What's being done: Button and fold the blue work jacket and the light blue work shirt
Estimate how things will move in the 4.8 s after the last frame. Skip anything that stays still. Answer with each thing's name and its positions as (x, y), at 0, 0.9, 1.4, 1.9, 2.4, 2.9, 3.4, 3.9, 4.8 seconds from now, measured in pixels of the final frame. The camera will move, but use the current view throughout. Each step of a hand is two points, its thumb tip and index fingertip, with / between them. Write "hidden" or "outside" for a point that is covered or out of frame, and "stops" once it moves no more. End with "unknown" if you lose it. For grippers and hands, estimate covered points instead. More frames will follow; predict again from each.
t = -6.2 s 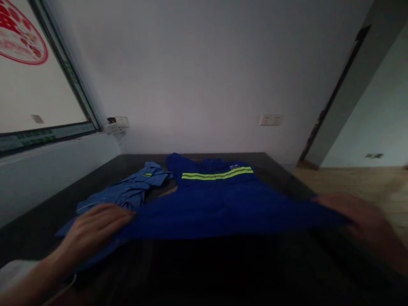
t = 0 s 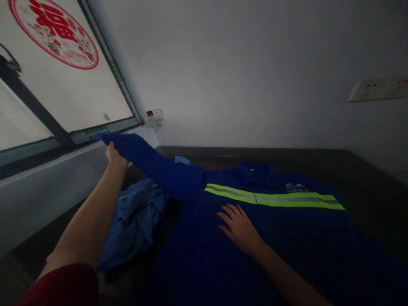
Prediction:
dark blue work jacket with reflective stripe: (261, 238) (260, 254) (262, 255) (253, 245) (255, 240) (259, 241) (257, 242) (256, 240) (257, 238)
right hand: (220, 226)/(216, 214) (222, 227)/(220, 215) (308, 196)/(299, 191) (350, 205)/(346, 195) (308, 182)/(302, 176) (289, 181)/(285, 172) (334, 172)/(330, 167) outside outside

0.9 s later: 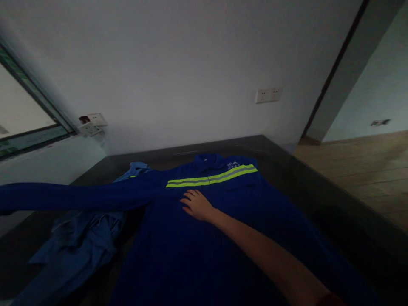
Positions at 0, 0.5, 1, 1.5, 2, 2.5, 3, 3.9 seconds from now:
dark blue work jacket with reflective stripe: (213, 218) (214, 217) (213, 218) (211, 211) stops
right hand: (183, 209)/(180, 202) (234, 167)/(230, 165) (260, 168)/(259, 162) (237, 159)/(235, 157) (225, 161)/(223, 156) (247, 149)/(246, 147) (302, 150)/(299, 141) (319, 176)/(309, 174)

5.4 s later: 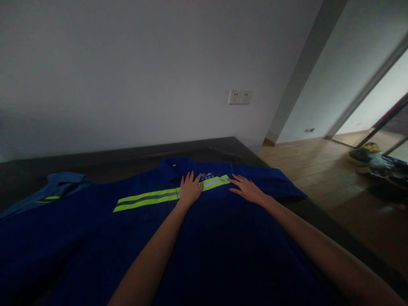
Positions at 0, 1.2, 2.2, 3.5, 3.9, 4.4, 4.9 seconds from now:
dark blue work jacket with reflective stripe: (185, 231) (181, 222) stops
left hand: (202, 183)/(200, 174) (157, 168)/(159, 168) (155, 163)/(156, 161) (163, 159)/(163, 158) (169, 174)/(171, 172) (173, 181)/(180, 177) (170, 181)/(174, 183)
right hand: (231, 189)/(228, 180) (165, 168)/(161, 166) (167, 164)/(165, 165) (188, 156)/(187, 154) (183, 168)/(181, 168) (185, 178)/(183, 178) (187, 185)/(183, 182)

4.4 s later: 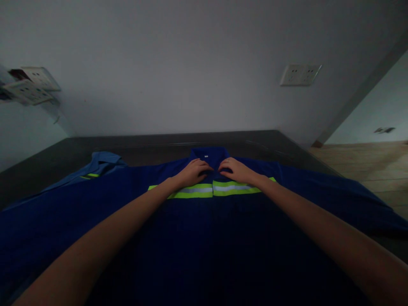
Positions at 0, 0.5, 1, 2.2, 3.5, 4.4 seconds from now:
dark blue work jacket with reflective stripe: (213, 226) (214, 229) (216, 234) (214, 231) (211, 224) (214, 224)
left hand: (206, 175)/(214, 172) (203, 176)/(207, 178) (207, 182)/(215, 179) (212, 197)/(219, 184) (198, 162)/(195, 153) (196, 164)/(191, 155)
right hand: (221, 174)/(218, 173) (223, 184)/(218, 179) (236, 176)/(230, 180) (229, 176)/(223, 170) (212, 159)/(213, 153) (195, 150)/(195, 149)

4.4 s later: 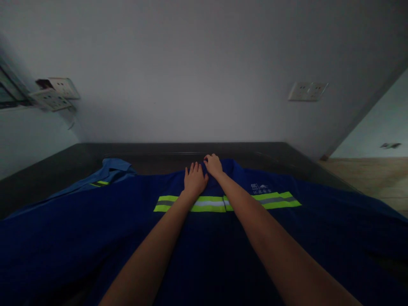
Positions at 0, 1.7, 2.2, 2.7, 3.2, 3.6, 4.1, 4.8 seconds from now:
dark blue work jacket with reflective stripe: (226, 241) (230, 270) (227, 262) (221, 284) outside outside outside (232, 299)
left hand: (206, 174)/(201, 165) outside unknown
right hand: (205, 160)/(204, 159) (204, 246)/(198, 226) (198, 266)/(193, 238) outside/(36, 256) (122, 217)/(141, 199) (161, 171)/(161, 162) (240, 210)/(240, 205) (290, 191)/(290, 189)

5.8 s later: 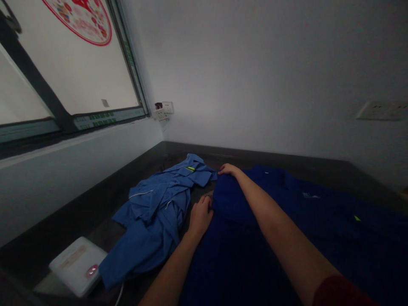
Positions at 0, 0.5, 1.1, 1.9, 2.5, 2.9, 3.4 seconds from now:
dark blue work jacket with reflective stripe: (275, 236) (278, 236) (277, 249) (290, 260) (289, 257) (278, 240) (276, 239)
right hand: (217, 168)/(219, 168) (218, 169)/(217, 168) (329, 199)/(330, 198) (398, 252)/(381, 238) (271, 192)/(265, 191) (220, 170)/(223, 168) (217, 167)/(219, 165)

